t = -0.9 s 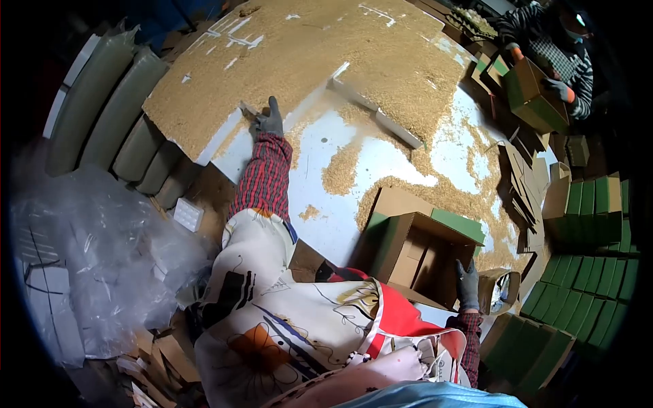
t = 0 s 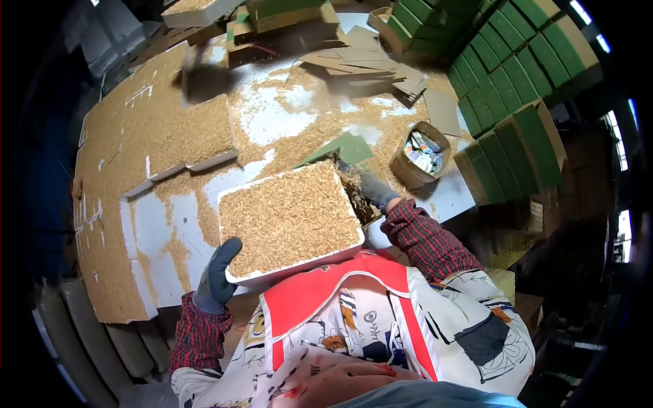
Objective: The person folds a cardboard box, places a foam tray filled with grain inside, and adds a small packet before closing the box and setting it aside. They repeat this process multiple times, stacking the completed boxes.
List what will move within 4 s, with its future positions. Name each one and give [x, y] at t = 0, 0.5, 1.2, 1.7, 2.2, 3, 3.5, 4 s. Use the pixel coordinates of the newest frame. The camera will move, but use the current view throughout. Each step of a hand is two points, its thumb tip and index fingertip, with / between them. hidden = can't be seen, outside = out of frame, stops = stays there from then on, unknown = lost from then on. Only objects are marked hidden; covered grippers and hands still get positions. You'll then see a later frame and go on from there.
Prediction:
green and brown cardboard box: [342, 184] [338, 203] [311, 211] [325, 203] [340, 201] [317, 213] [317, 213] [339, 202]
white foam tray filled with grain: [289, 219] [326, 209] [312, 217] [321, 204] [333, 210] hidden hidden hidden
small printed packet: hidden hidden [444, 138] [441, 113] hidden hidden hidden hidden
flat brown cardboard sheet: [442, 110] [442, 110] [442, 110] [443, 109] [408, 88] [322, 221] [322, 222] [343, 213]
left hand: [243, 269]/[238, 243] [310, 228]/[286, 209] [291, 233]/[283, 228] [337, 218]/[315, 206] [289, 193]/[275, 181] [310, 239]/[293, 210] [247, 213]/[241, 202] [304, 207]/[300, 209]
right hand: [347, 181]/[339, 170] [367, 168]/[363, 163] [443, 132]/[441, 136] [427, 125]/[441, 117] [429, 115]/[422, 103] [345, 192]/[332, 179] [371, 180]/[370, 168] [376, 198]/[381, 177]

